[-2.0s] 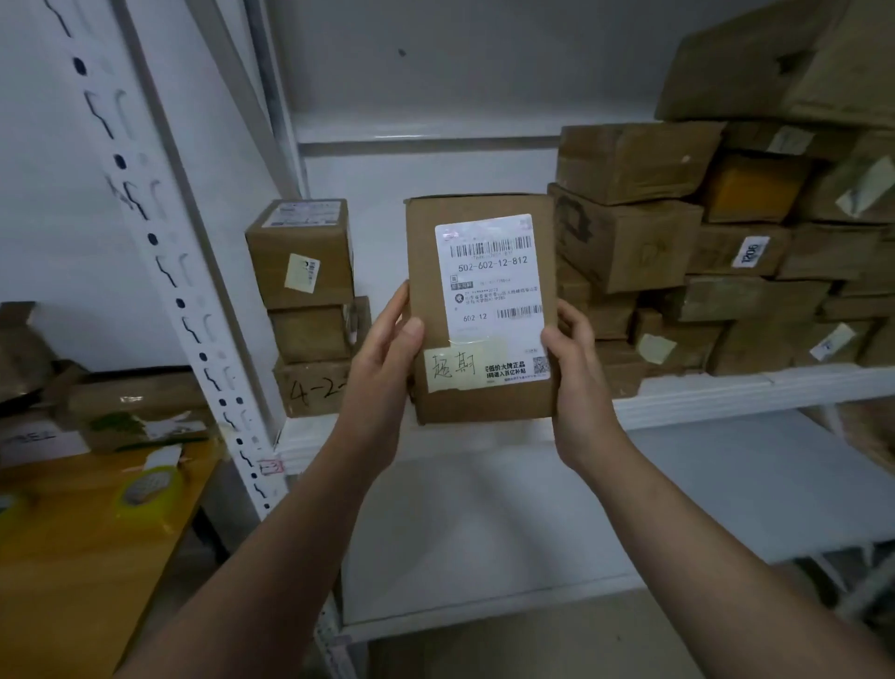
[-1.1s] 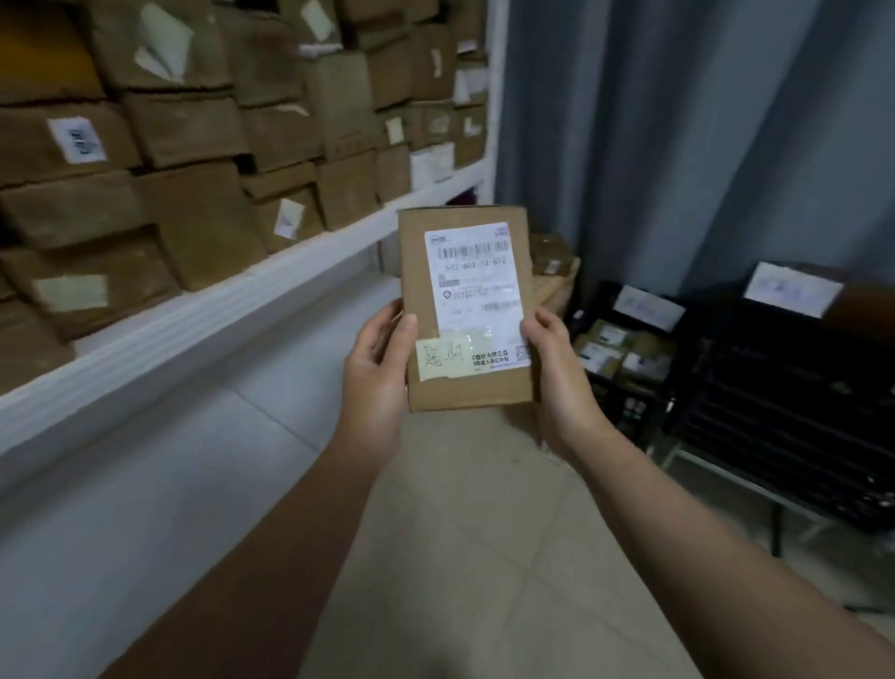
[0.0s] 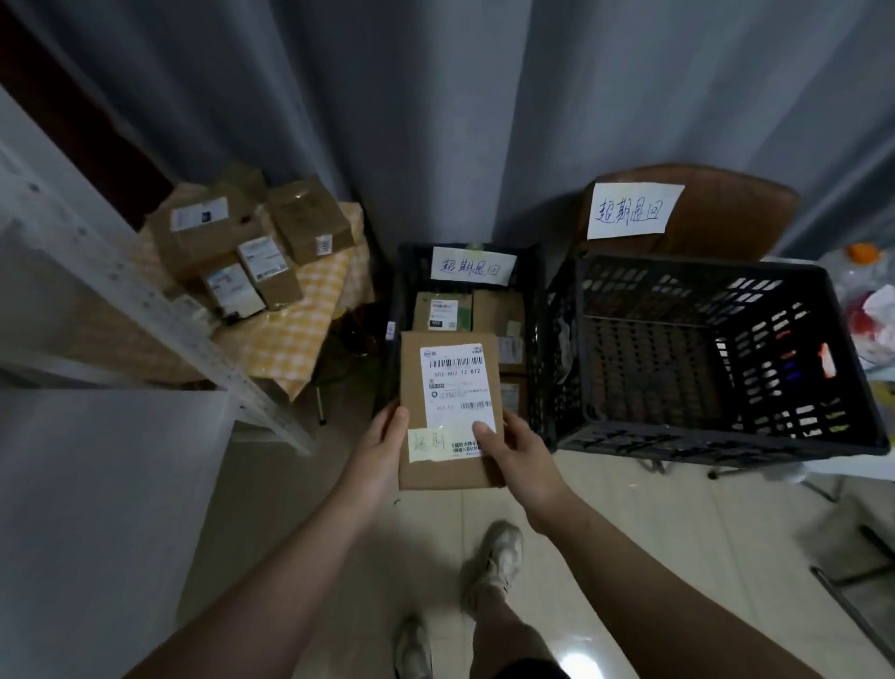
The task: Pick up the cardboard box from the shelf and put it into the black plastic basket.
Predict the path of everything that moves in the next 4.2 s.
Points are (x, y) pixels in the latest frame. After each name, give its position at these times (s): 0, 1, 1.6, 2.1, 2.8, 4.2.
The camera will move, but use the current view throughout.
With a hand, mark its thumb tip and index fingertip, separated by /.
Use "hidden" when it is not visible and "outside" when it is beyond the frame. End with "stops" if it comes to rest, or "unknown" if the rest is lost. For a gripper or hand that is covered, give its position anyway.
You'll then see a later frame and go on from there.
small flat cardboard box with white label: (450, 409) (501, 384) (499, 388) (505, 406) (498, 390) hidden
left hand: (403, 405)/(409, 396) (484, 397)/(477, 376) (449, 395)/(457, 365) (440, 406)/(455, 373) (432, 358)/(433, 330) unknown
right hand: (473, 425)/(477, 406) (505, 404)/(513, 378) (468, 379)/(485, 340) (474, 393)/(494, 356) (477, 350)/(484, 328) unknown

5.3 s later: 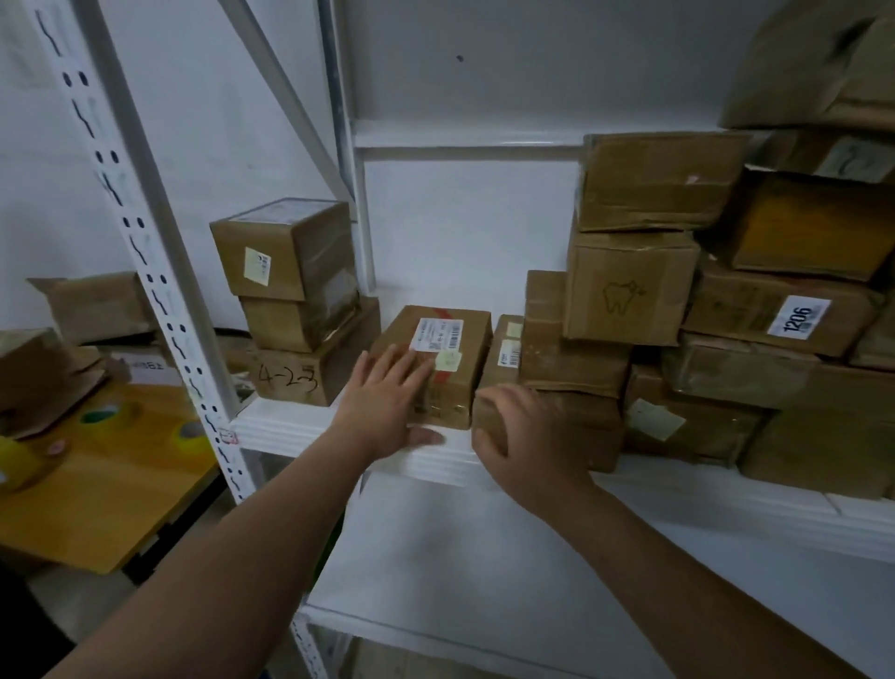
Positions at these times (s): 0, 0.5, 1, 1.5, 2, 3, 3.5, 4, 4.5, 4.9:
wide cardboard box with red print: (436, 361) (415, 361) (405, 379) (372, 416) (358, 441) (368, 450) (604, 642) hidden hidden hidden
left hand: (450, 430)/(432, 348) (382, 464)/(392, 387) (381, 457)/(389, 389) (349, 419)/(381, 403) (279, 401)/(298, 365) (284, 407)/(304, 389) (506, 609)/(502, 522) outside unknown
right hand: (476, 428)/(476, 396) (436, 418)/(451, 387) (413, 421)/(450, 440) (420, 435)/(454, 429) (444, 416)/(470, 393) (439, 477)/(453, 457) outside unknown

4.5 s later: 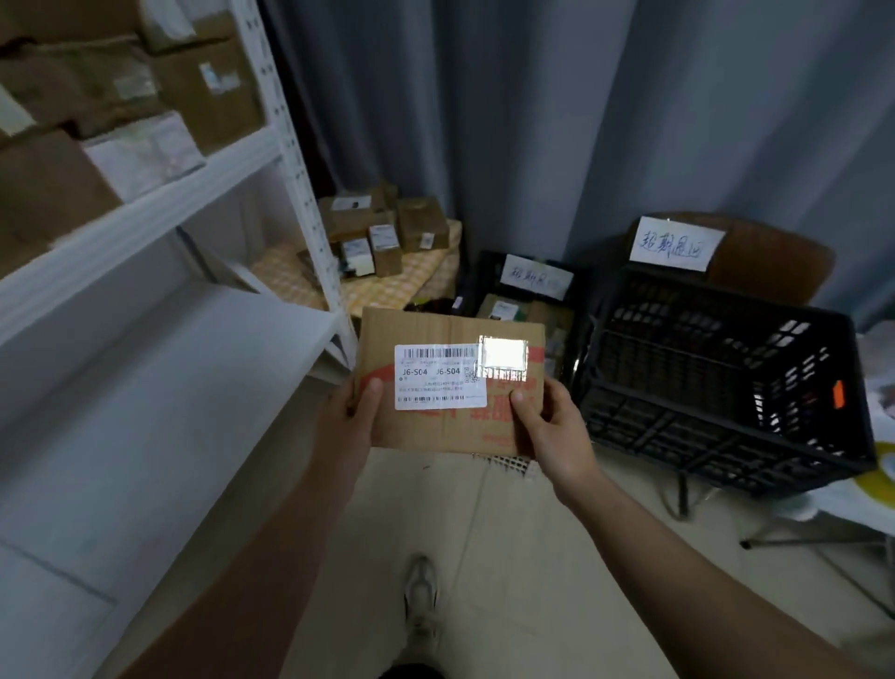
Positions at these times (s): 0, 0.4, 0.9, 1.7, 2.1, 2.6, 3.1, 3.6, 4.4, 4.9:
wide cardboard box with red print: (450, 382) (491, 298) (528, 262) (509, 302) stops
left hand: (376, 378)/(386, 374) (442, 288)/(436, 272) (507, 271)/(494, 253) (507, 319)/(504, 304) (502, 318)/(508, 299) (498, 290)/(498, 276) (454, 248)/(440, 233) (303, 297)/(266, 280) unknown
right hand: (514, 389)/(524, 371) (526, 305)/(556, 300) (549, 271)/(569, 257) (527, 311)/(543, 305) (529, 307)/(539, 308) (520, 283)/(524, 275) (501, 224)/(499, 220) (352, 252)/(346, 251) unknown

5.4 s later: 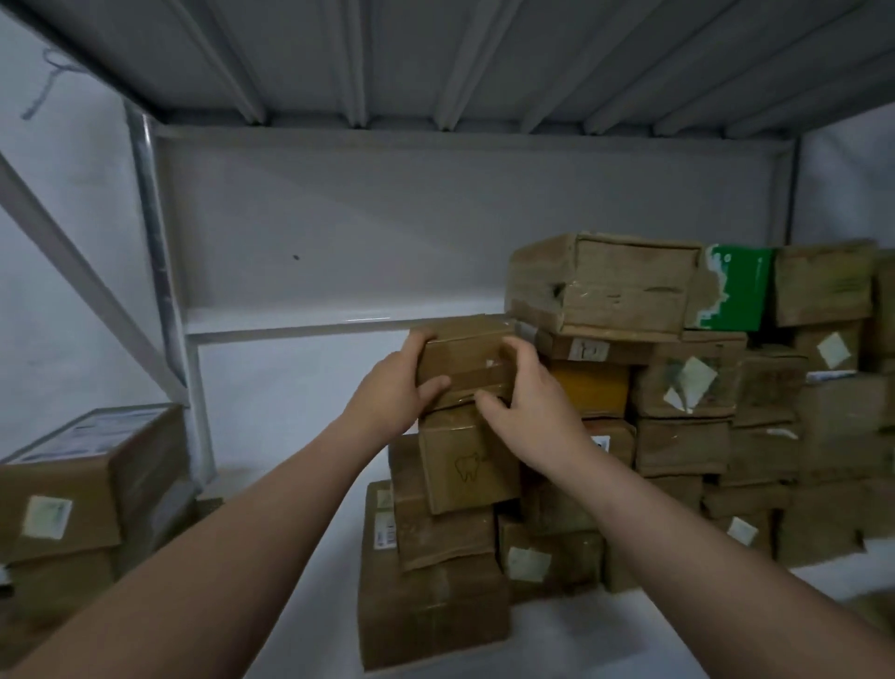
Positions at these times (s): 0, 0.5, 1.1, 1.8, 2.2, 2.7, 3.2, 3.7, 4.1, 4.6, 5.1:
taped cardboard box with 15H label: (466, 360) (358, 295) (319, 278) (282, 289) (270, 294) (347, 390) outside outside outside outside outside
left hand: (450, 373)/(437, 328) (324, 311)/(315, 311) (318, 288)/(304, 282) (234, 314)/(225, 280) (219, 323)/(224, 293) (283, 428)/(295, 388) outside/(853, 658) outside outside outside outside
right hand: (471, 386)/(500, 328) (403, 312)/(428, 279) (299, 355)/(328, 264) (339, 316)/(352, 273) (333, 307)/(335, 281) (411, 416)/(421, 391) outside unknown

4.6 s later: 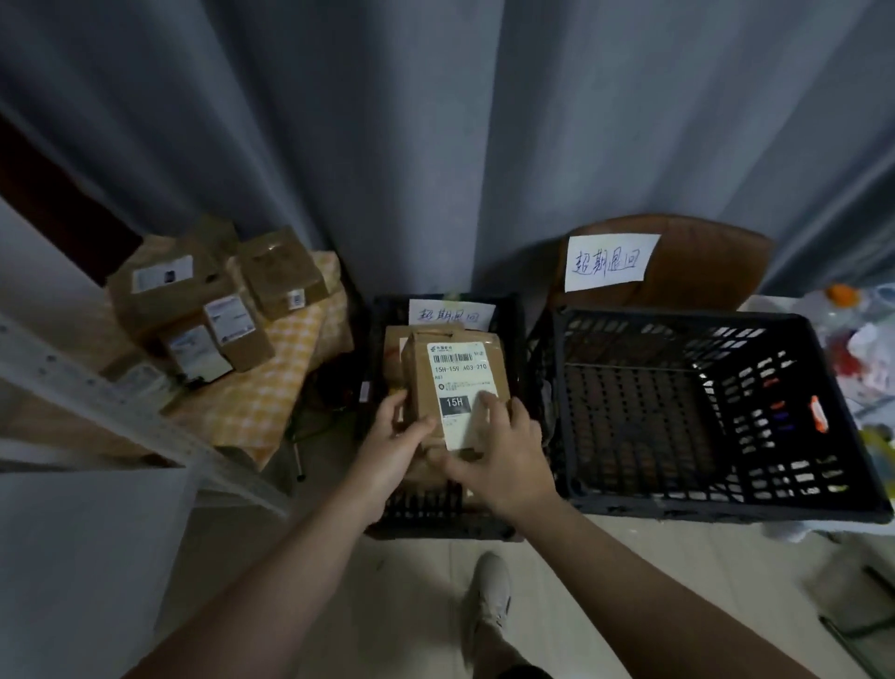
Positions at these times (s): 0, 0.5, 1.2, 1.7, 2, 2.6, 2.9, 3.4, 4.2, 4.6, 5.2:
wide cardboard box with red print: (397, 356) (397, 356) (423, 348) (424, 351) stops
taped cardboard box with 15H label: (457, 389) (500, 349) (488, 353) stops
left hand: (436, 412)/(413, 384) (458, 357)/(460, 361) (422, 374)/(420, 354) (434, 379)/(439, 354) (422, 373)/(451, 349) (438, 374)/(444, 352) (414, 352)/(419, 332) (381, 244)/(356, 218) unknown
right hand: (432, 450)/(479, 393) (468, 376)/(511, 337) (457, 379)/(480, 344) (488, 383)/(480, 353) (491, 385)/(482, 362) (478, 373)/(478, 350) (470, 356)/(473, 339) (434, 228)/(431, 206) unknown

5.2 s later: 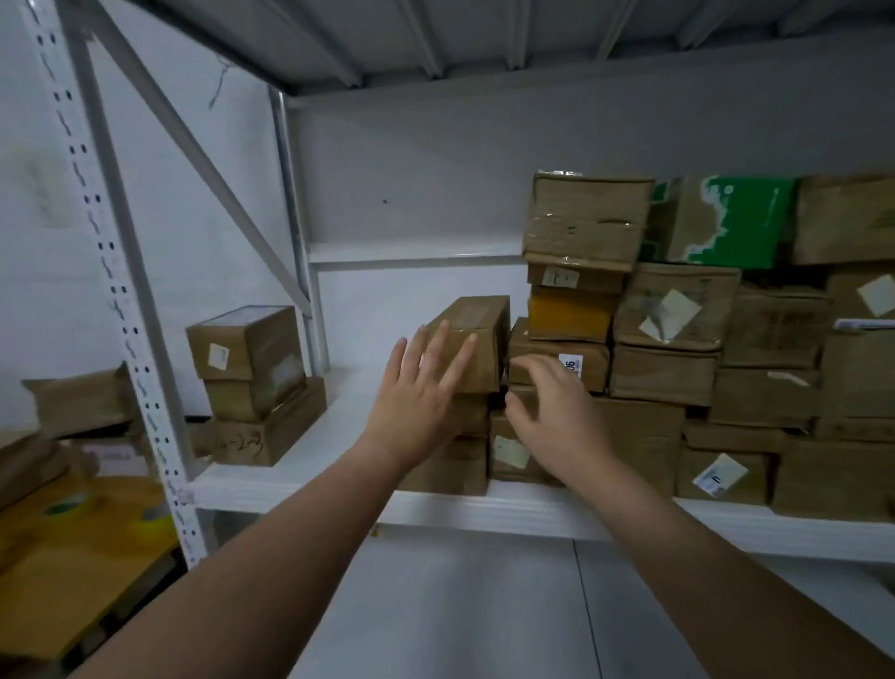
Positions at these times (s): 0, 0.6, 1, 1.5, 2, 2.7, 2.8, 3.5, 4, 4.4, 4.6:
long cardboard box marked 4-1-22: (468, 343) (425, 317) (328, 295) (341, 295) (340, 319) (323, 363) (331, 376) outside hidden hidden hidden
left hand: (450, 434)/(462, 339) (432, 382)/(415, 300) (320, 351)/(240, 283) (294, 351)/(297, 335) (311, 341)/(309, 313) (294, 378)/(304, 360) (299, 392)/(309, 375) outside/(668, 673) unknown
right hand: (506, 388)/(508, 352) (472, 355)/(470, 329) (350, 320)/(393, 308) (337, 320)/(378, 293) (371, 324)/(381, 302) (345, 373)/(354, 360) (353, 388)/(366, 373) outside unknown

